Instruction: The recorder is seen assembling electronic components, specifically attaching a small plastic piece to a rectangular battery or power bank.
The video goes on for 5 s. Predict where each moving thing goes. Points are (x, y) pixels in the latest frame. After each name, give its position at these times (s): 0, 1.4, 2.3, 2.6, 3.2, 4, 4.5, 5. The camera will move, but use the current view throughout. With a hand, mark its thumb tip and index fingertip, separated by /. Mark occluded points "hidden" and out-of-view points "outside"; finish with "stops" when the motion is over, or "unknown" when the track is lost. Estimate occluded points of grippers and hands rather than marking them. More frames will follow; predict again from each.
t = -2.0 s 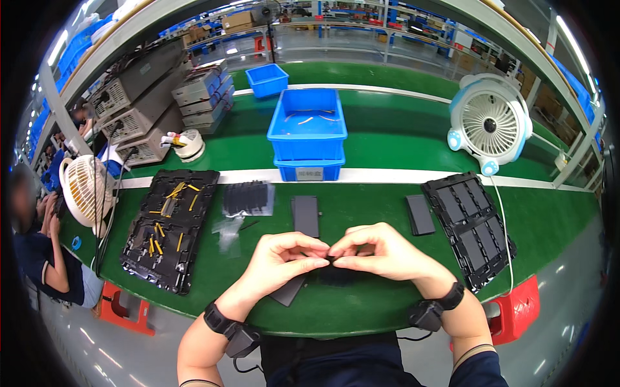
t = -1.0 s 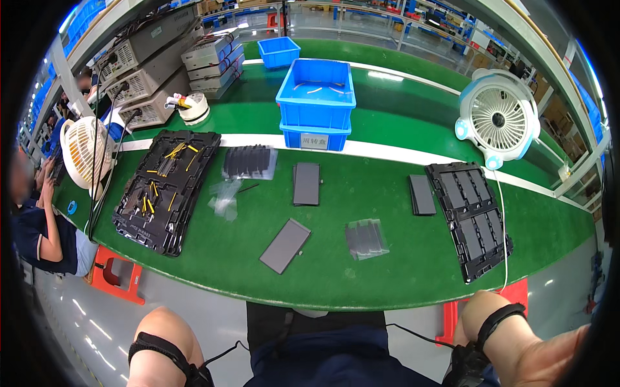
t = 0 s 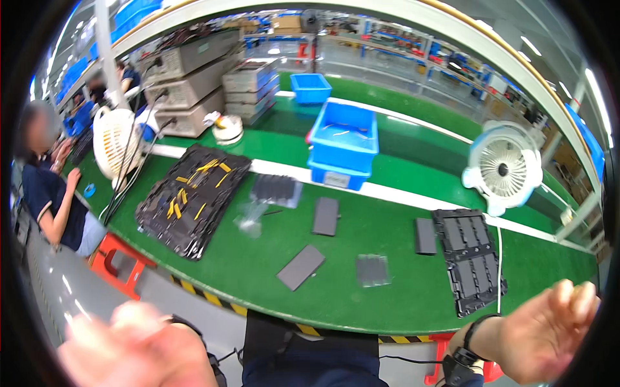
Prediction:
black rectangular battery: (301, 267) (339, 255) (298, 296) (310, 293) (308, 303) stops
clear film with black adhesive strips: (372, 270) (372, 270) (365, 284) (362, 286) (358, 299) stops

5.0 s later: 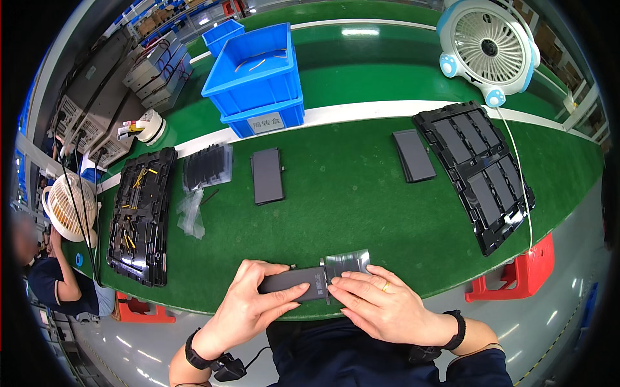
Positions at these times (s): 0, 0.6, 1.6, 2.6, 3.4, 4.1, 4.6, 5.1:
black rectangular battery: (293, 285) (292, 286) (310, 231) (303, 220) (305, 227) (297, 224) stops
clear film with black adhesive strips: (347, 268) (346, 268) (293, 187) (284, 171) (283, 162) (291, 171) (294, 172) (293, 189)
left hand: (293, 309)/(308, 288) (293, 309)/(306, 288) (295, 214)/(299, 188) (295, 211)/(296, 200) (293, 212)/(295, 195) (295, 216)/(291, 190) (305, 224)/(301, 197) (305, 224)/(306, 204)
right hand: (348, 311)/(336, 287) (348, 311)/(332, 289) (319, 194)/(312, 185) (320, 196)/(314, 191) (321, 193)/(311, 177) (303, 217)/(316, 207) (308, 216)/(309, 210) (308, 214)/(312, 214)

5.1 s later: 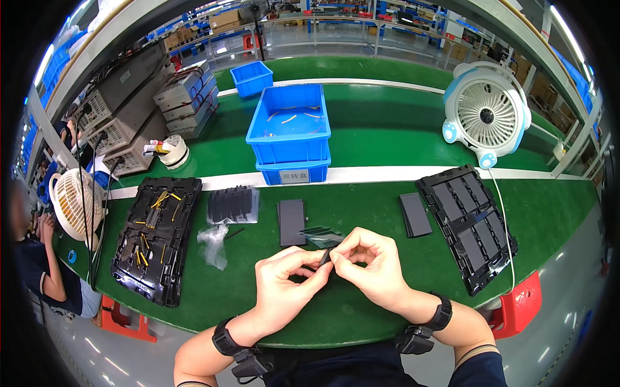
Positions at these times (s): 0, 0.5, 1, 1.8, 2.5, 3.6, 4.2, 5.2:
black rectangular battery: (323, 261) (327, 279) (310, 258) (312, 259) (308, 259) (312, 265) (315, 261) (309, 263)
clear film with black adhesive strips: (323, 237) (353, 247) (372, 214) hidden hidden (382, 234) stops
left hand: (327, 266)/(330, 250) (323, 274)/(327, 254) (310, 250)/(310, 231) (312, 251)/(313, 234) (300, 245)/(302, 227) (315, 250)/(317, 236) (314, 248)/(312, 224) (305, 241)/(315, 227)
right hand: (333, 258)/(336, 258) (352, 248)/(340, 228) (385, 231)/(376, 225) (336, 256)/(327, 235) (360, 234)/(330, 222) (336, 249)/(330, 248) (341, 240)/(326, 248) (334, 260)/(331, 236)

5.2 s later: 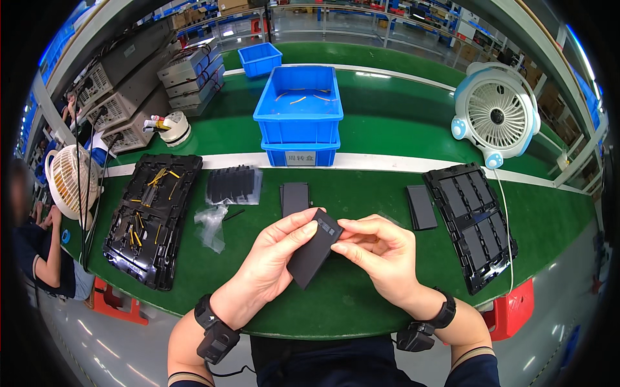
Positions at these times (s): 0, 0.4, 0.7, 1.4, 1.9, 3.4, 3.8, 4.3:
black rectangular battery: (313, 250) (312, 246) (310, 247) (313, 248) (322, 253) (315, 241) (311, 236) (322, 233)
left hand: (310, 226)/(320, 212) (308, 222)/(319, 208) (306, 219)/(315, 206) (309, 224)/(319, 209) (319, 234)/(327, 213) (317, 242)/(321, 228) (313, 237)/(318, 226) (316, 240)/(323, 231)
right hand: (339, 248)/(339, 222) (342, 246)/(346, 218) (344, 246)/(347, 223) (367, 214)/(350, 227) (358, 219)/(345, 228) (339, 251)/(337, 223) (334, 253)/(328, 224) (331, 251)/(320, 235)

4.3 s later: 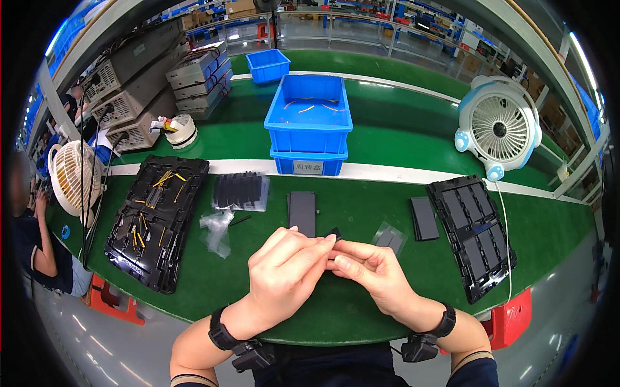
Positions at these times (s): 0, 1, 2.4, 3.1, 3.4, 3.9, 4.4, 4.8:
black rectangular battery: (329, 242) (340, 252) (329, 250) (323, 253) (320, 256) (339, 247) (335, 241) (330, 230)
left hand: (323, 248)/(331, 240) (333, 256)/(338, 247) (329, 254)/(330, 238) (328, 255)/(331, 238) (332, 257)/(333, 242) (341, 262)/(340, 244) (335, 253)/(334, 250) (324, 241)/(326, 238)
right hand: (338, 260)/(326, 244) (358, 248)/(344, 244) (357, 246)/(348, 227) (352, 250)/(345, 231) (352, 254)/(346, 240) (372, 231)/(368, 219) (367, 228)/(356, 219) (363, 244)/(353, 208)

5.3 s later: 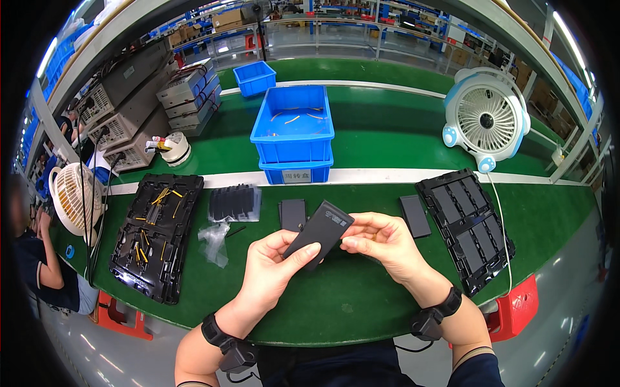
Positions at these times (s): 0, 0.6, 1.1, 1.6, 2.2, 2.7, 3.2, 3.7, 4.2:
black rectangular battery: (318, 235) (316, 241) (315, 242) (319, 241) (323, 239) (324, 238) (329, 243) (331, 246) (324, 249)
left hand: (314, 247)/(315, 243) (311, 246)/(313, 247) (311, 245)/(311, 246) (313, 246)/(315, 247) (323, 252)/(321, 250) (319, 249)/(320, 248) (317, 250)/(323, 252) (316, 250)/(325, 249) (325, 259)/(323, 252)
right hand: (350, 243)/(343, 215) (365, 232)/(356, 224) (364, 237)/(357, 225) (363, 235)/(358, 224) (358, 231)/(350, 225) (357, 242)/(352, 213) (357, 246)/(359, 231) (356, 246)/(358, 225) (358, 242)/(356, 226)

